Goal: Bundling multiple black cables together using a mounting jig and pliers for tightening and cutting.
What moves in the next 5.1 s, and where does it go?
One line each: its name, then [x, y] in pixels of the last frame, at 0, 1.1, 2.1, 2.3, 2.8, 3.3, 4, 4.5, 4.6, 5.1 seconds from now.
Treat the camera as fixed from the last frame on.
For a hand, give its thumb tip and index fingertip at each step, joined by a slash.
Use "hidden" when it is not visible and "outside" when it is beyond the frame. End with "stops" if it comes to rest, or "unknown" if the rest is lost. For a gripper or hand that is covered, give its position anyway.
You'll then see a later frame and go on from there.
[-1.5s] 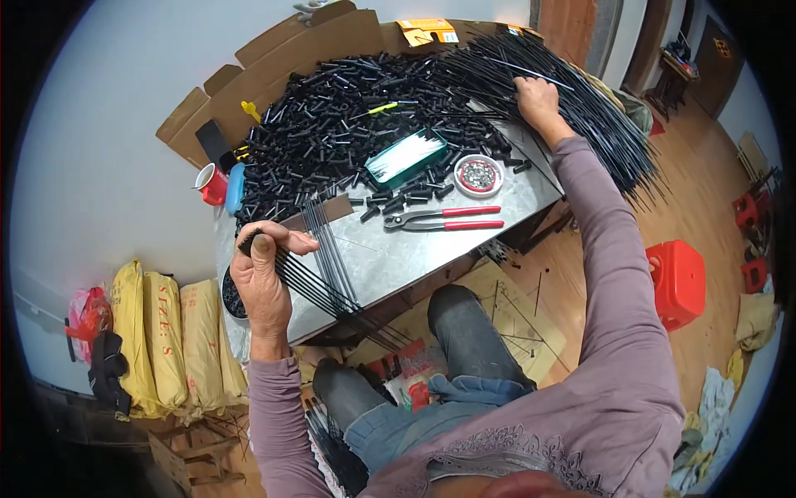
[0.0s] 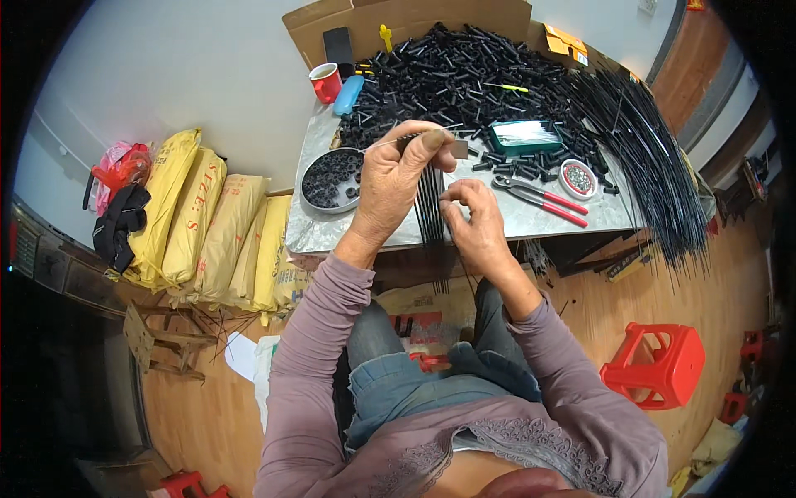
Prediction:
bundle of black ribs: [430, 212] [421, 210] [420, 212] [419, 213] [425, 216] [423, 215] [450, 217] stops
single black rib: [461, 249] [448, 190] [447, 196] [446, 201] hidden hidden hidden hidden hidden hidden
left hand: [436, 133]/[450, 139] [418, 123]/[433, 128] unknown
right hand: [448, 202]/[450, 195] [446, 158]/[440, 153] [444, 172]/[437, 168] [441, 175]/[434, 170] [410, 185]/[403, 183] [410, 199]/[402, 186] [480, 124]/[484, 121] [447, 149]/[457, 151] [449, 151]/[460, 151] [480, 147]/[480, 150]

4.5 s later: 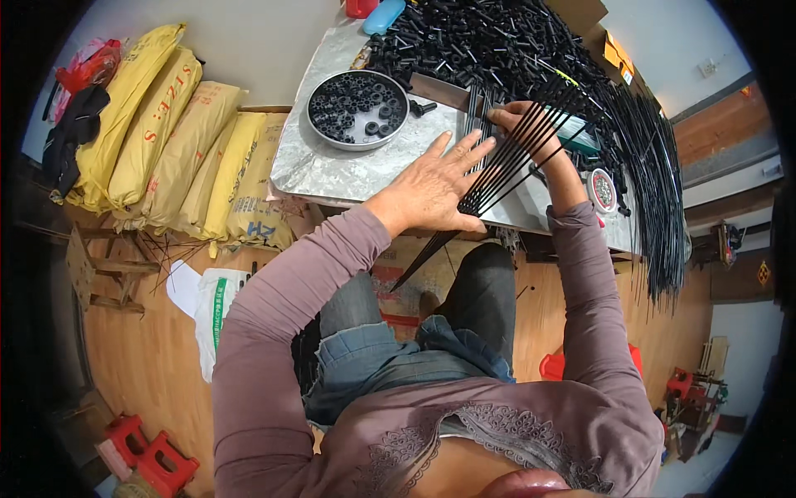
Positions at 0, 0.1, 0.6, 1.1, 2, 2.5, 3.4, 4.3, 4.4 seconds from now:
bundle of black ribs: [475, 197] [476, 196] [478, 198] [477, 199] [466, 202] [457, 192] [461, 186] [468, 198] [469, 199]
thin metal wire: hidden hidden hidden hidden [493, 101] [477, 97] [471, 94] [478, 96] [478, 95]
left hand: [481, 225]/[487, 165] [482, 225]/[486, 165] [483, 225]/[487, 167] [481, 226]/[484, 162] [471, 243]/[491, 167] [464, 246]/[485, 165] [471, 245]/[484, 166] [471, 237]/[488, 165] [471, 237]/[487, 164]
right hand: [488, 114]/[493, 119] [489, 117]/[496, 121] [518, 124]/[515, 126] [509, 105]/[510, 108] [511, 101]/[508, 98] [497, 105]/[491, 99] [487, 98]/[485, 94] [499, 102]/[496, 97] [500, 101]/[497, 98]

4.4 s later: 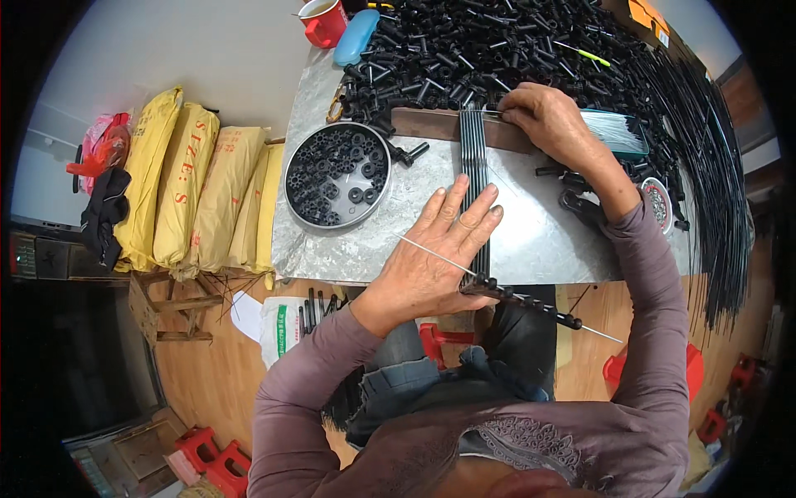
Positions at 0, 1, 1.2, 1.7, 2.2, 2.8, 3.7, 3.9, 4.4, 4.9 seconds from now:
bundle of black ribs: [480, 255] [480, 252] [479, 263] [479, 270] [473, 269] [478, 271] stops
thin metal wire: hidden hidden hidden hidden [586, 119] [477, 115] [474, 111] stops
left hand: [488, 296]/[499, 211] [486, 298]/[502, 217] [483, 306]/[500, 226] [487, 315]/[504, 233] [482, 313]/[500, 235] [484, 308]/[504, 234] [482, 305]/[501, 229] [483, 305]/[502, 228] [474, 306]/[504, 228] [475, 305]/[503, 229]
right hand: [512, 112]/[508, 107] [501, 110]/[500, 104] [576, 96]/[574, 88] [611, 114]/[613, 113] [597, 111]/[601, 110] [504, 109]/[498, 103] [504, 108]/[504, 105] [504, 111]/[497, 106] [506, 110]/[496, 105] [498, 107]/[494, 98]

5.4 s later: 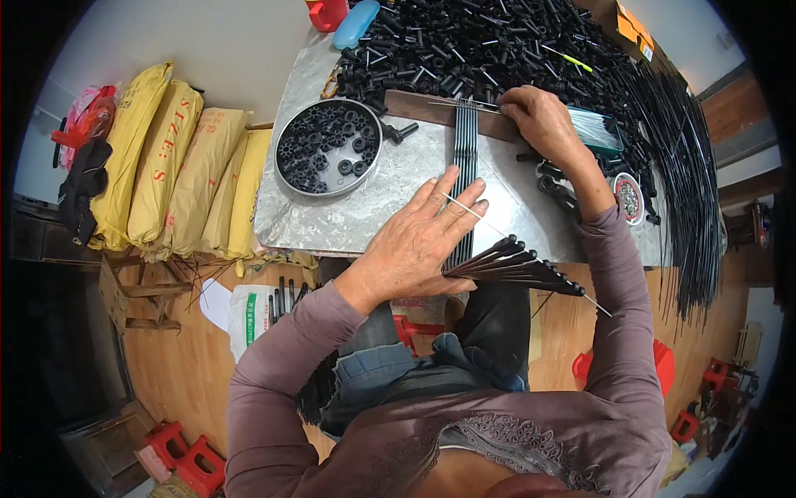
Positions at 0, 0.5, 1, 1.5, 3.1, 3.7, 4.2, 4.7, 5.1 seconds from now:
bundle of black ribs: [461, 253] [463, 253] [463, 253] [462, 253] [418, 325] [425, 410] [432, 284] [395, 290] [429, 318]
thin metal wire: [459, 105] [459, 105] [459, 105] [459, 105] hidden [481, 394] [443, 341] [393, 271] [435, 308]
thin metal wire: [476, 102] [472, 101] [472, 100] [469, 101] hidden [491, 391] [450, 355] [386, 294] [420, 340]
left hand: [461, 281]/[484, 206] [467, 280]/[486, 207] [472, 279]/[485, 207] [470, 280]/[484, 208] [364, 343]/[357, 315] [434, 412]/[423, 421] [457, 238]/[467, 247] [415, 357]/[425, 350] [437, 373]/[453, 357]
right hand: [512, 107]/[507, 101] [511, 107]/[504, 100] [509, 106]/[501, 98] [512, 106]/[499, 102] [454, 355]/[448, 351] [434, 382]/[432, 367] [434, 352]/[431, 299] [417, 372]/[424, 361] [428, 392]/[424, 377]

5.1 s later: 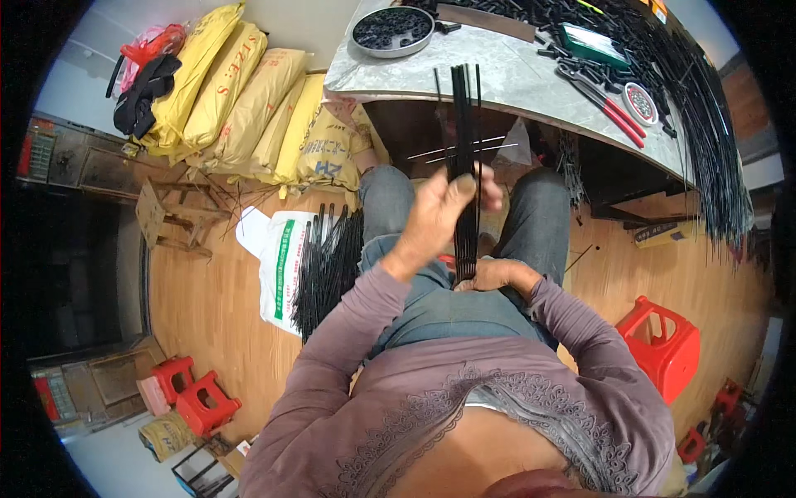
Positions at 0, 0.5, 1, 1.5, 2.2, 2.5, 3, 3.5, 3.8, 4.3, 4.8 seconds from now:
bundle of black ribs: [465, 181] [533, 207] [497, 245] [501, 240] [500, 233] [505, 221] [513, 206] [526, 199] [538, 198] [537, 202] [530, 201]
thin metal wire: [471, 153] [516, 171] [491, 165] [505, 165] [509, 175] [508, 172] [509, 169] [520, 167] [530, 168] [529, 171] [523, 169]
thin metal wire: [458, 147] [526, 166] [498, 156] [517, 156] [524, 161] [521, 155] [525, 152] [532, 154] stops
left hand: [472, 177]/[488, 182] [510, 164]/[532, 196] [514, 167]/[522, 155] [524, 165]/[532, 153] [520, 178]/[533, 167] [513, 172]/[522, 157] [556, 2]/[551, 8] [603, 20]/[606, 22] [602, 27]/[602, 24] outside outside
right hand: [457, 293]/[454, 280] [633, 92]/[537, 46] [543, 162]/[539, 158] [557, 172]/[556, 173] [531, 230]/[515, 208] [503, 179]/[482, 178] [507, 170]/[489, 165] [517, 167]/[500, 162] [530, 168]/[511, 161] [530, 171]/[511, 167] [522, 169]/[503, 166]

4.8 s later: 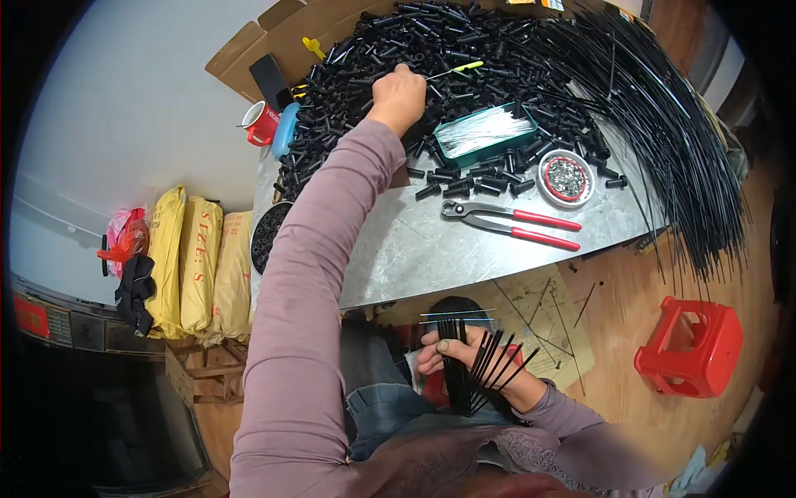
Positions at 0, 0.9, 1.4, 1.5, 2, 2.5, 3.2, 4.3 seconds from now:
bundle of black ribs: [458, 370] [411, 408] [402, 424] [402, 425] [405, 421] stops
thin metal wire: [455, 321] [397, 360] [388, 376] [386, 377] [391, 372] stops
thin metal wire: [458, 312] [395, 350] [390, 369] [388, 369] [393, 364] [392, 362] stops
black plastic tube fitting: [400, 72] [342, 347] [333, 364] [331, 363] [330, 360] stops
left hand: [412, 94]/[410, 89] [348, 338]/[361, 331] [341, 360]/[351, 352] [342, 360]/[351, 351] [347, 356]/[351, 346] [352, 351]/[352, 342] stops
right hand: [440, 343]/[425, 341] [393, 376]/[378, 367] [380, 398]/[376, 385] [379, 399]/[374, 385] [386, 393]/[380, 379] [385, 391]/[379, 377] stops

